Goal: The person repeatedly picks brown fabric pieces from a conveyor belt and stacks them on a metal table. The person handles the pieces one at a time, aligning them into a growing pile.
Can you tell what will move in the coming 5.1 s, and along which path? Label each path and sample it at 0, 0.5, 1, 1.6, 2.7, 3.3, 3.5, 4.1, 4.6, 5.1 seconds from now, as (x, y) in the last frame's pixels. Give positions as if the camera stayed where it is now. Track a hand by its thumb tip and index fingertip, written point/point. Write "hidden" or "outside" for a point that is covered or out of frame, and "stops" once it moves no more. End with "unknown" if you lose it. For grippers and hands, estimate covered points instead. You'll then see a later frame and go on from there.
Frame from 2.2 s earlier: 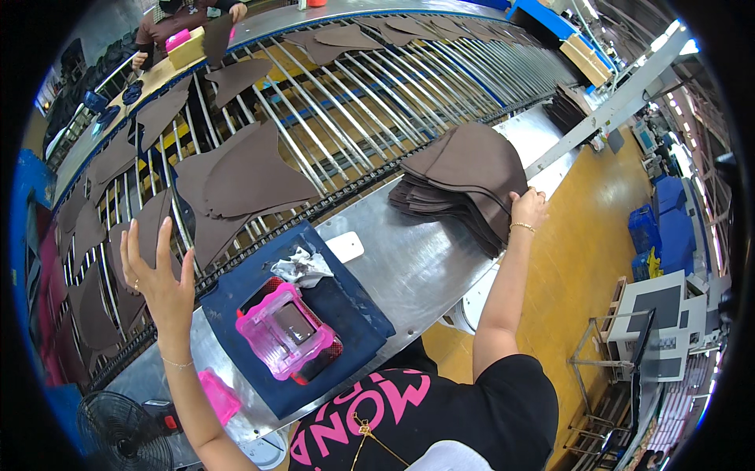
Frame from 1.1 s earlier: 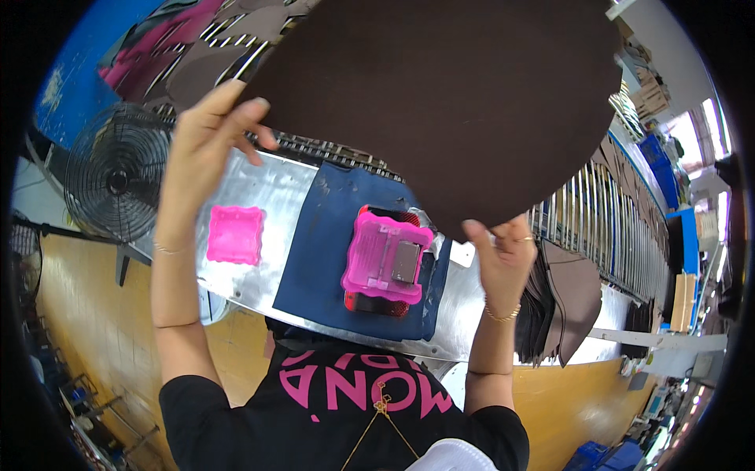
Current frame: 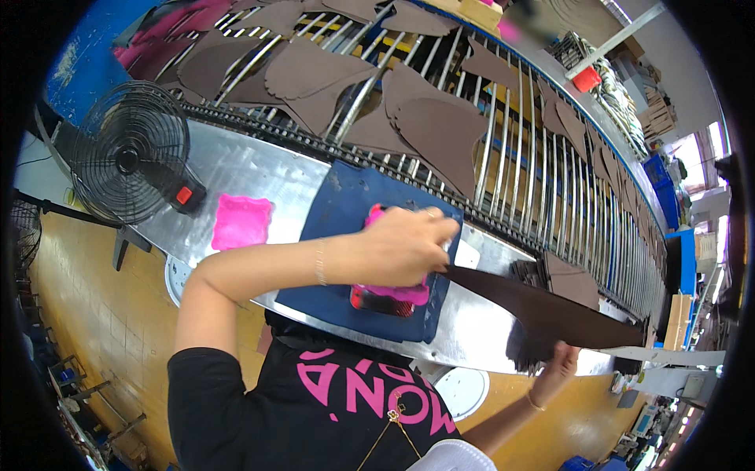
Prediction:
brown fabric piece: (549, 316) (407, 12) (360, 17) (360, 26) stops
brown fabric piece: (573, 283) (573, 283) (573, 283) (573, 283) (573, 283) (573, 283) (576, 302) (583, 299) (612, 274) (471, 129)
left hand: (433, 270)/(436, 261) (318, 189)/(314, 147) (309, 184)/(301, 155) (309, 186)/(305, 152) (307, 191)/(299, 161) (347, 188)/(344, 157) (345, 189)/(343, 158) (335, 186)/(333, 154) (382, 183)/(390, 148) (307, 137)/(313, 121)
right hand: (559, 341)/(561, 334) (491, 91)/(491, 82) (404, 46)/(404, 41) (412, 52)/(422, 49) (569, 346)/(573, 357) (571, 353)/(576, 359) (568, 355)/(573, 361) (562, 353)/(571, 356) (602, 337)/(604, 331) (480, 249)/(490, 240)

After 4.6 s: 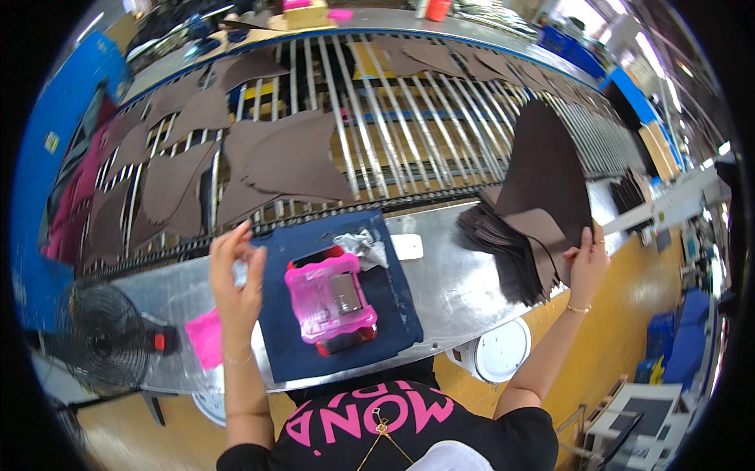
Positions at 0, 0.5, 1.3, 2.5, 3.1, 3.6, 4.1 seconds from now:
brown fabric piece: (545, 171) (295, 156) (438, 285) (377, 149) stops
left hand: (261, 254)/(246, 224) (176, 270)/(173, 254) (315, 293)/(309, 288) (213, 283)/(208, 265) (241, 268)/(238, 245) (243, 276)/(240, 253) (266, 275)/(260, 254)
right hand: (585, 229)/(585, 220) (378, 251)/(382, 237) (465, 287)/(464, 280) (368, 181)/(362, 178) (553, 258)/(570, 260) (577, 258)/(583, 251) (571, 268)/(581, 257)

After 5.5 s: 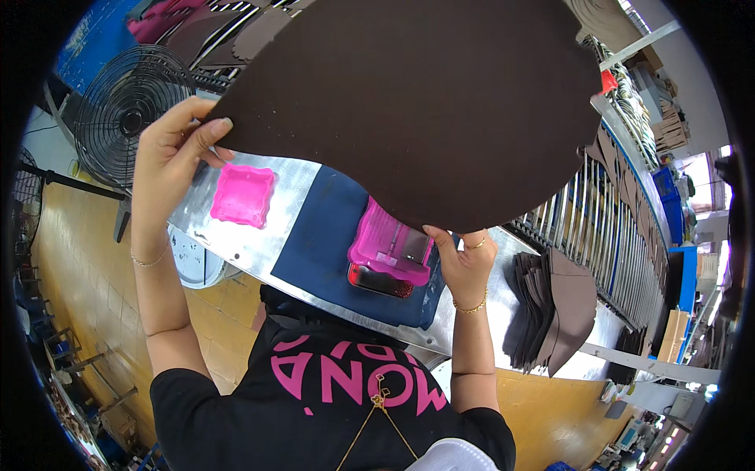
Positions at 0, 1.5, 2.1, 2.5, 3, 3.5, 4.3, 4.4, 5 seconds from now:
brown fabric piece: (425, 106) (501, 146) (493, 143) stops
brown fabric piece: (572, 304) (572, 304) (566, 298) (585, 294) (520, 124) (409, 112) (539, 296) (550, 275) (479, 131)
left hand: (219, 126)/(225, 113) (427, 152)/(421, 145) (404, 127)/(398, 117) (421, 140)/(421, 128) (355, 71)/(354, 61) (243, 140)/(240, 138) (504, 275)/(516, 245) (556, 232)/(548, 216) (448, 103)/(446, 103)
right hand: (425, 228)/(436, 221) (520, 197)/(525, 197) (550, 349)/(559, 359) (587, 352)/(592, 347) (521, 238)/(533, 237) (429, 247)/(438, 242) (583, 361)/(587, 356) (601, 346)/(606, 338) (553, 345)/(556, 352)

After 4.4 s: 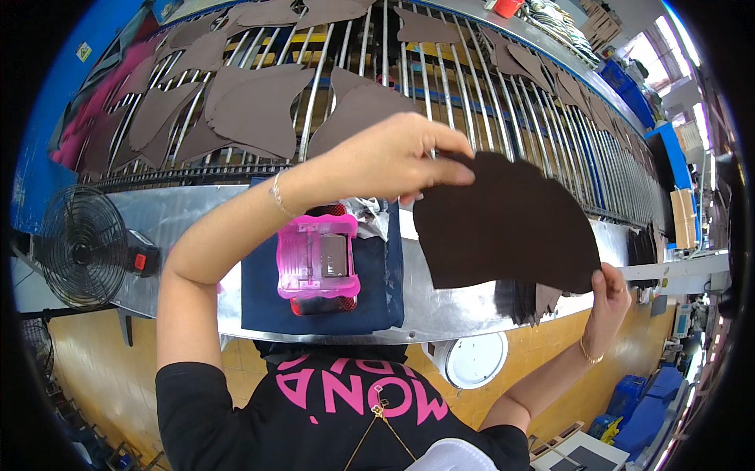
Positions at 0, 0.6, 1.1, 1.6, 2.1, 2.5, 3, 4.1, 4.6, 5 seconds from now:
brown fabric piece: (507, 224) (386, 109) (379, 117) (374, 114) stops
brown fabric piece: (547, 233) (547, 233) (547, 233) (547, 233) (550, 234) (523, 142) (280, 119) (527, 263) (389, 102) (352, 91)
left hand: (466, 187)/(458, 172) (341, 99)/(340, 99) (330, 101)/(315, 86) (274, 122)/(268, 103) (263, 136)/(260, 115) (314, 158)/(306, 107) (139, 206)/(139, 186) (389, 256)/(378, 246) (436, 13)/(436, 6) (302, 55)/(326, 10)
right hand: (597, 275)/(601, 263) (555, 284)/(562, 288) (552, 277)/(557, 286) (549, 275)/(554, 287) (549, 275)/(563, 281) (561, 228)/(567, 217) (340, 238)/(348, 219) (536, 293)/(539, 293) (434, 132)/(444, 123) (371, 115)/(369, 114)

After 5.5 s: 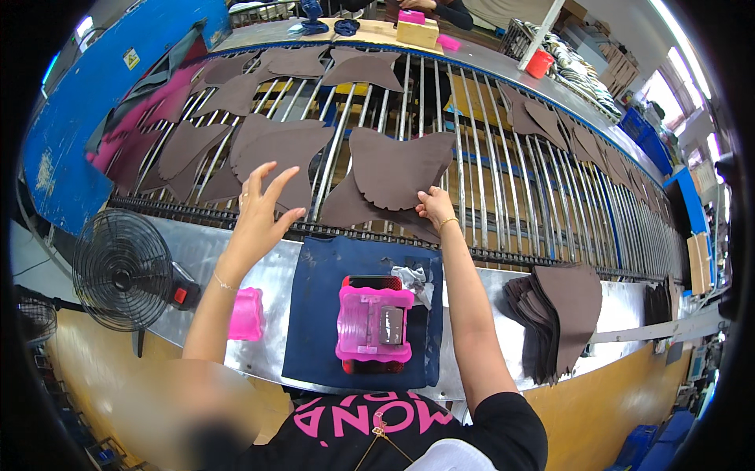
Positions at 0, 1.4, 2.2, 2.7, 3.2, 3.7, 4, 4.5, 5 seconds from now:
brown fabric piece: (396, 167) (365, 168) stops
brown fabric piece: (571, 306) (570, 304) (569, 233) (305, 240) (390, 314) (534, 320) (385, 118) (287, 77) (290, 94)
left hand: (298, 212)/(296, 169) (316, 255)/(309, 215) (362, 252)/(348, 199) (199, 275)/(199, 263) (287, 299)/(284, 300) (425, 329)/(417, 316) (296, 270)/(291, 243) (273, 268)/(268, 245) (268, 266)/(267, 248)
right hand: (418, 191)/(417, 191) (575, 341)/(582, 350) (589, 296)/(593, 282) (394, 300)/(403, 289) (464, 324)/(462, 318) (599, 348)/(593, 352) (513, 177)/(510, 166) (344, 91)/(346, 88) (345, 99)/(357, 92)

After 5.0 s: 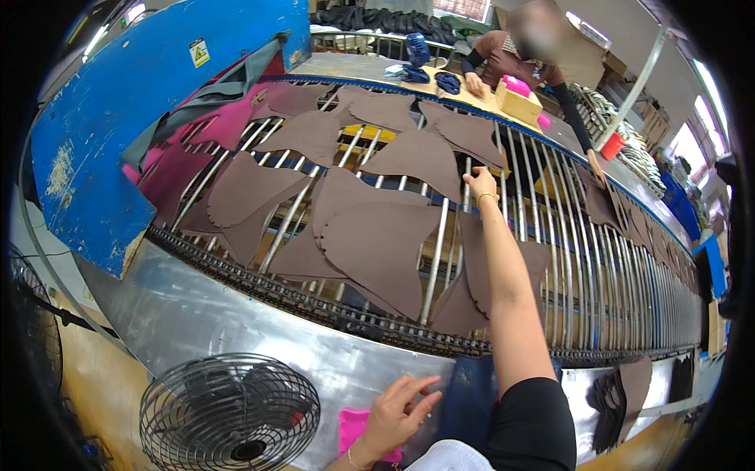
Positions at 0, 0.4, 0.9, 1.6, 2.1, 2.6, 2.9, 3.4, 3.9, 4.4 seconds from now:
brown fabric piece: (634, 389) (634, 389) (632, 382) (680, 359) (601, 369) (568, 447) (631, 436) (607, 314) (605, 331) (605, 331)
left hand: (437, 397)/(437, 377) (423, 388)/(427, 374) (443, 389)/(444, 372) (543, 399)/(546, 374) (456, 441)/(452, 427) (471, 441)/(473, 437) (542, 438)/(546, 433) (536, 414)/(538, 403) (480, 407)/(479, 396) (507, 406)/(505, 395)
right hand: (464, 175)/(474, 168) (607, 303)/(615, 291) (622, 413)/(624, 420) (664, 397)/(667, 387) (564, 422)/(569, 413) (572, 429)/(575, 421) (611, 423)/(612, 420) (611, 326)/(611, 319) (634, 369)/(641, 367) (620, 414)/(623, 418)

